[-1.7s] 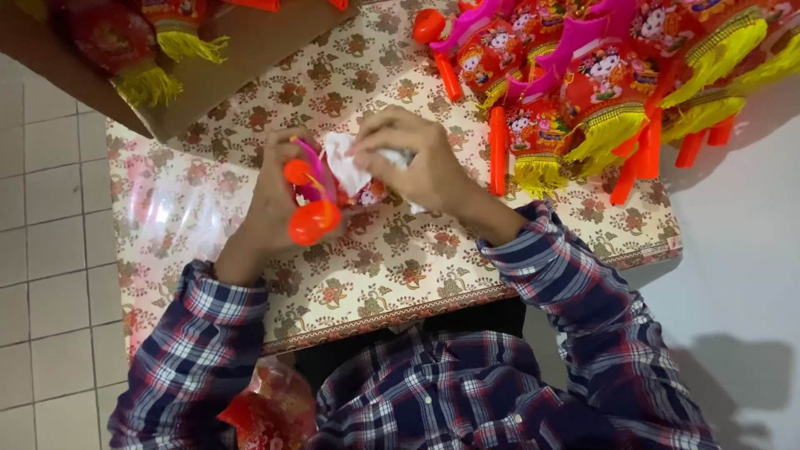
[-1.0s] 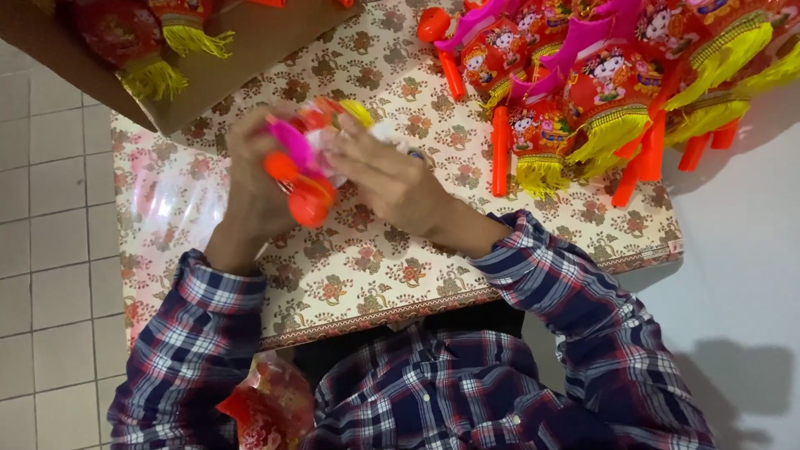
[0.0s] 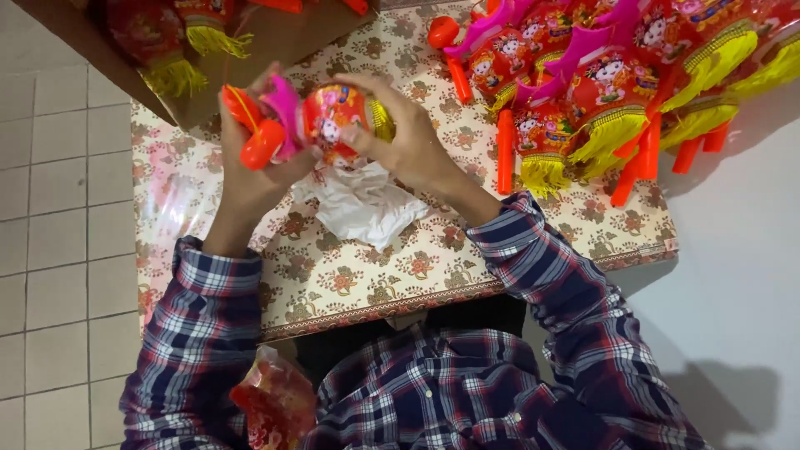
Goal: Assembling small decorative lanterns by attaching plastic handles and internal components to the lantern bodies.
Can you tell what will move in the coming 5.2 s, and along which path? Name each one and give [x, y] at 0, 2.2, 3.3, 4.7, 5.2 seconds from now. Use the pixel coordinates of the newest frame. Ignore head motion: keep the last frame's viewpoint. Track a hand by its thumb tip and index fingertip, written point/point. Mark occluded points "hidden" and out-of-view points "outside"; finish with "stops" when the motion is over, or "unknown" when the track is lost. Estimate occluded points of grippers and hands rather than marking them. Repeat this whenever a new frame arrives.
red lantern with pink top and yellow fringe: [332, 120] outside hidden hidden hidden
brown cardboard box: [194, 50] [194, 50] [194, 50] [246, 37] [240, 39]
red lantern with pink top and yellow fringe: [204, 11] [204, 11] [204, 11] [264, 70] [276, 100]
red lantern with pink top and yellow fringe: [145, 30] [145, 30] [145, 30] [207, 113] [212, 131]
orange plastic handle tube: hidden hidden hidden [319, 66] [335, 96]
left hand: [316, 150]/[264, 81] outside [140, 16]/[38, 35] [138, 99]/[143, 99] [119, 85]/[121, 64]
right hand: [342, 131]/[340, 80] outside [348, 0]/outside [404, 11]/outside outside

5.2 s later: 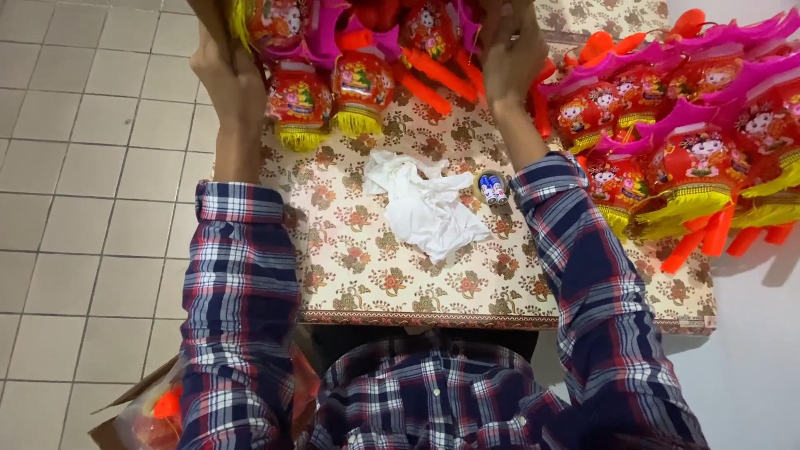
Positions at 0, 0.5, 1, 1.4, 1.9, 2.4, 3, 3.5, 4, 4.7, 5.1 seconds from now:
brown cardboard box: [356, 19] [357, 24] [358, 48] stops
red lantern with pink top and yellow fringe: [361, 82] [362, 79] [354, 75] [390, 57] [515, 47] [532, 98] [463, 117] stops
orange plastic handle tube: [422, 91] [423, 93] [436, 99] [410, 125] [379, 156] [384, 123] [408, 156] [415, 176] stops
left hand: [230, 35]/[239, 16] [248, 43]/[236, 21] [322, 76]/[267, 122] [319, 77]/[267, 125] [363, 90]/[355, 72] [402, 134]/[397, 106] [395, 171]/[414, 136] [423, 187]/[423, 165] [426, 180]/[423, 163] [427, 185]/[414, 168] [425, 177]/[416, 167]
right hand: [511, 10]/[506, 2] [497, 17]/outside [323, 107]/[343, 34] [378, 73]/[388, 38] [552, 31]/[508, 27] [600, 65]/[538, 61] [580, 79]/[567, 65] [457, 162]/[456, 145] [441, 182]/[447, 159] stops

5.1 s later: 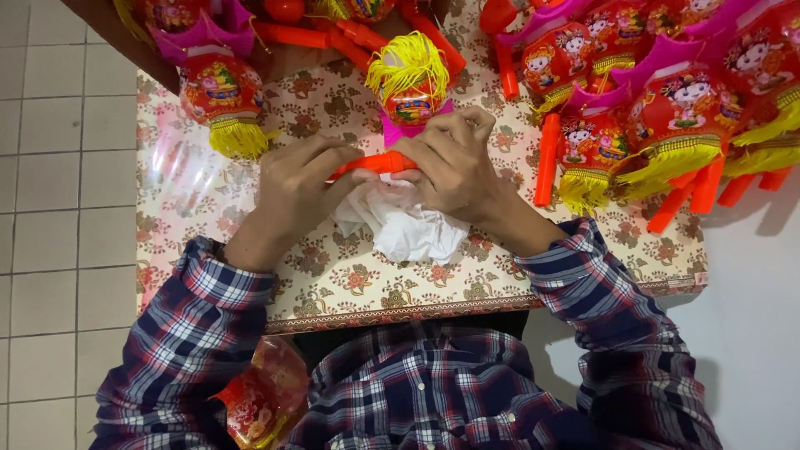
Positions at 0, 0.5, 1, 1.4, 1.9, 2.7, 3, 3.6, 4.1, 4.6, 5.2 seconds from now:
orange plastic handle tube: [362, 166] [365, 167] [366, 173] [367, 170] [364, 173] [318, 153] [333, 158] [381, 184] [376, 190] [370, 181] [377, 185]
blue and white battery: [447, 160] [447, 160] [447, 160] [447, 160] [447, 160] [447, 160] [447, 160] [451, 152] [415, 196] [393, 185] hidden
left hand: [374, 169]/[363, 158] [379, 172]/[364, 155] [380, 184]/[371, 159] [382, 178]/[369, 160] [382, 183]/[370, 164] [345, 165]/[317, 134] [349, 169]/[341, 146] [401, 195]/[391, 169] [402, 199]/[388, 173] [392, 189]/[379, 165] [401, 198]/[387, 177]
right hand: [386, 177]/[396, 146] [391, 177]/[400, 146] [387, 182]/[396, 151] [388, 179]/[398, 147] [386, 173]/[390, 152] [368, 205]/[363, 187] [467, 124]/[469, 136] [441, 154]/[456, 141] [415, 202]/[411, 188] [449, 155]/[447, 155] [446, 156]/[453, 149]

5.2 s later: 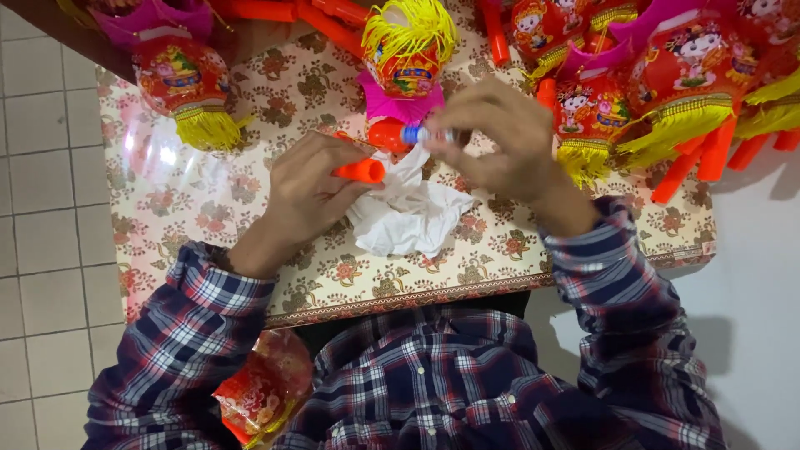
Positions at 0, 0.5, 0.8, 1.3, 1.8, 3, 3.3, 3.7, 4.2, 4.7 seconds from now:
red lantern with pink top and yellow fringe: [408, 59] [408, 59] [408, 59] [397, 55] [407, 58] [407, 70] [401, 79] [403, 76] [402, 66] [399, 63]
orange plastic handle tube: [355, 171] [354, 169] [354, 166] [299, 120] [334, 143] [345, 168] [333, 179] [338, 159] [337, 150] [336, 146]
blue and white battery: [428, 135] [401, 171] [385, 167] [320, 105] [354, 139] hidden hidden hidden hidden hidden
left hand: [382, 184]/[365, 163] [379, 173]/[371, 151] [366, 172]/[363, 150] [316, 118]/[312, 105] [342, 146]/[347, 129] [344, 153]/[355, 173] [339, 149]/[330, 198] [356, 170]/[360, 144] [345, 161]/[345, 131] [348, 153]/[346, 136]
right hand: [427, 136]/[434, 128] [402, 184]/[422, 178] [390, 184]/[397, 175] [362, 164]/[345, 146] [372, 149]/[369, 143] [364, 169]/[356, 162] [366, 179]/[359, 173] [376, 161]/[372, 142] [375, 142]/[372, 127] [375, 140]/[369, 124]

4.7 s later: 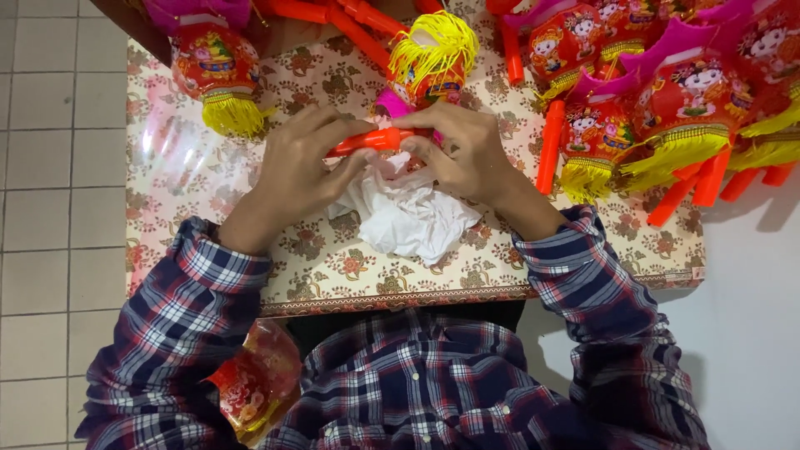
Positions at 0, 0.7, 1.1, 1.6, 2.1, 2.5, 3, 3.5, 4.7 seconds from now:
red lantern with pink top and yellow fringe: [429, 70] [432, 65] [430, 69] [430, 71] [431, 70] [435, 52] [469, 52] [457, 45] [436, 73]
orange plastic handle tube: [360, 143] [362, 142] [365, 146] [362, 142] [364, 148] [370, 146] [355, 108] [327, 90] [354, 147]
left hand: [369, 151]/[369, 134] [373, 155]/[363, 139] [368, 162]/[361, 134] [368, 153]/[359, 131] [373, 159]/[364, 137] [361, 151]/[356, 140] [346, 130]/[357, 117] [328, 118]/[339, 100] [368, 145]/[367, 133]
right hand: [399, 140]/[395, 124] [405, 134]/[399, 121] [404, 136]/[400, 123] [402, 139]/[401, 127] [402, 137]/[399, 127] [431, 122]/[423, 90] [452, 67]/[512, 27] [504, 41]/[473, 33] [447, 70]/[493, 36]

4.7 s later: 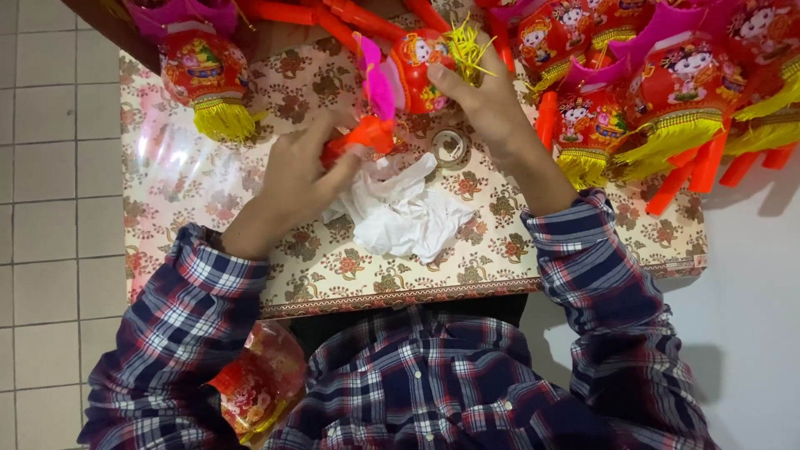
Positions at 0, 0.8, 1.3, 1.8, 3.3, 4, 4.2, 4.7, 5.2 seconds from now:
orange plastic handle tube: [344, 148] [358, 149] [366, 151] [359, 155] [355, 151] [357, 143] [353, 149] stops
left hand: [357, 146]/[357, 133] [372, 154]/[362, 124] [374, 154]/[362, 137] [382, 171]/[353, 139] [383, 171]/[356, 137] [357, 149]/[360, 129] [376, 162]/[355, 135] [346, 140]/[359, 127] [362, 144]/[364, 133]
right hand: [433, 67]/[479, 30] [375, 157]/[378, 119] [377, 166]/[393, 132] [375, 147]/[401, 134] [365, 158]/[377, 120] [371, 161]/[376, 118] [369, 158]/[375, 121] [376, 144]/[383, 112] [378, 148]/[376, 125]

